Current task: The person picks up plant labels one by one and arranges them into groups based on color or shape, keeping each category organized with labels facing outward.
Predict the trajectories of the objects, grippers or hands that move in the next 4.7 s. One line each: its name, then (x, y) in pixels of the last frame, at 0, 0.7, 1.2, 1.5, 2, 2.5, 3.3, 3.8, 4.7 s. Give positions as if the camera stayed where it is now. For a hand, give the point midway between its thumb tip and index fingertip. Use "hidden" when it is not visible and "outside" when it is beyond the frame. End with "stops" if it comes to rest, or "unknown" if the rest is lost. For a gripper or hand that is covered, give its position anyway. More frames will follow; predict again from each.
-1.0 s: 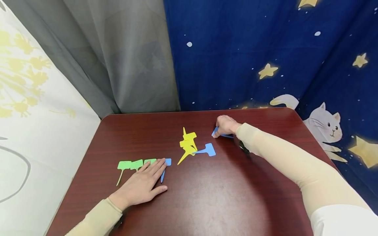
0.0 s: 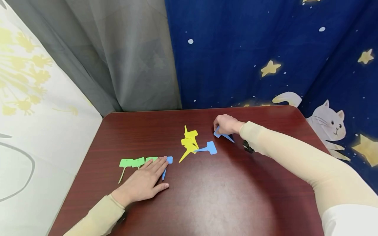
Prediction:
blue T-shaped plant label: (219, 133) (201, 154) (195, 161) (189, 163) (181, 161) stops
yellow T-shaped plant label: (190, 149) (190, 149) (187, 147) (183, 145) (176, 142) stops
right hand: (213, 134) (195, 151) (188, 156) (182, 156) (175, 156) (175, 159) (177, 159) (178, 160) (190, 148)

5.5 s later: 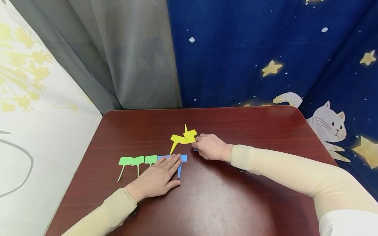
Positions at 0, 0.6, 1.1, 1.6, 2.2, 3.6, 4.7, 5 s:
blue T-shaped plant label: (196, 149) hidden hidden (199, 153) (190, 156) (192, 160) stops
right hand: (193, 150) (195, 149) (196, 143) (190, 144) (188, 153) (192, 161) (189, 156) (179, 147)

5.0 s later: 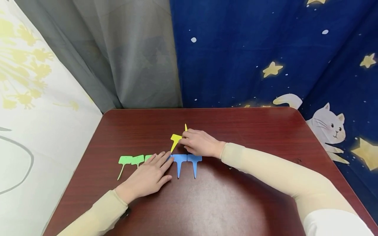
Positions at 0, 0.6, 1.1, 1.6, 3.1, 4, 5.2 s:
yellow T-shaped plant label: (176, 140) (174, 141) (174, 147) (173, 145) (206, 155) (209, 159) (210, 159)
right hand: (179, 146) (169, 146) (169, 144) (170, 140) (206, 154) (209, 162) (199, 150)

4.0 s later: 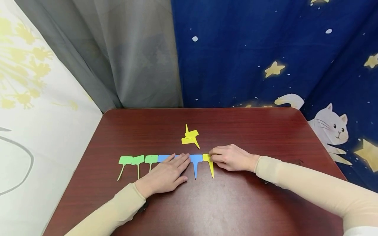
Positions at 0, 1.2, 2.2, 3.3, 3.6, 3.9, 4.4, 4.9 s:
yellow T-shaped plant label: (193, 134) (193, 134) (194, 135) (201, 138) (205, 141) (211, 142) (221, 145) (226, 154)
right hand: (210, 162) (200, 150) (195, 147) (199, 146) (204, 148) (211, 149) (221, 151) (227, 161)

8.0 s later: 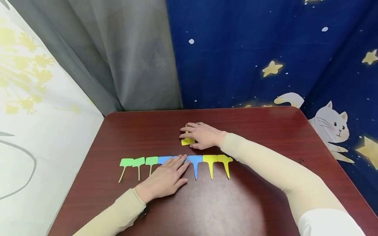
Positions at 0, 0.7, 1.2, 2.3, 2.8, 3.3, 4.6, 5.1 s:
yellow T-shaped plant label: (188, 140) (190, 138) (191, 137) (198, 138) (202, 138) (212, 138) (237, 145) (240, 153)
right hand: (181, 142) (185, 140) (185, 140) (190, 138) (194, 136) (206, 135) (233, 142) (238, 150)

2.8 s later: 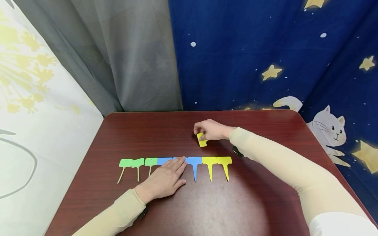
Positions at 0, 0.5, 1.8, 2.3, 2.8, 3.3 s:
yellow T-shaped plant label: (203, 140) (213, 139) (236, 147) (240, 155) (240, 159) (239, 160)
right hand: (194, 138) (206, 136) (232, 144) (238, 151) (239, 155) (239, 157)

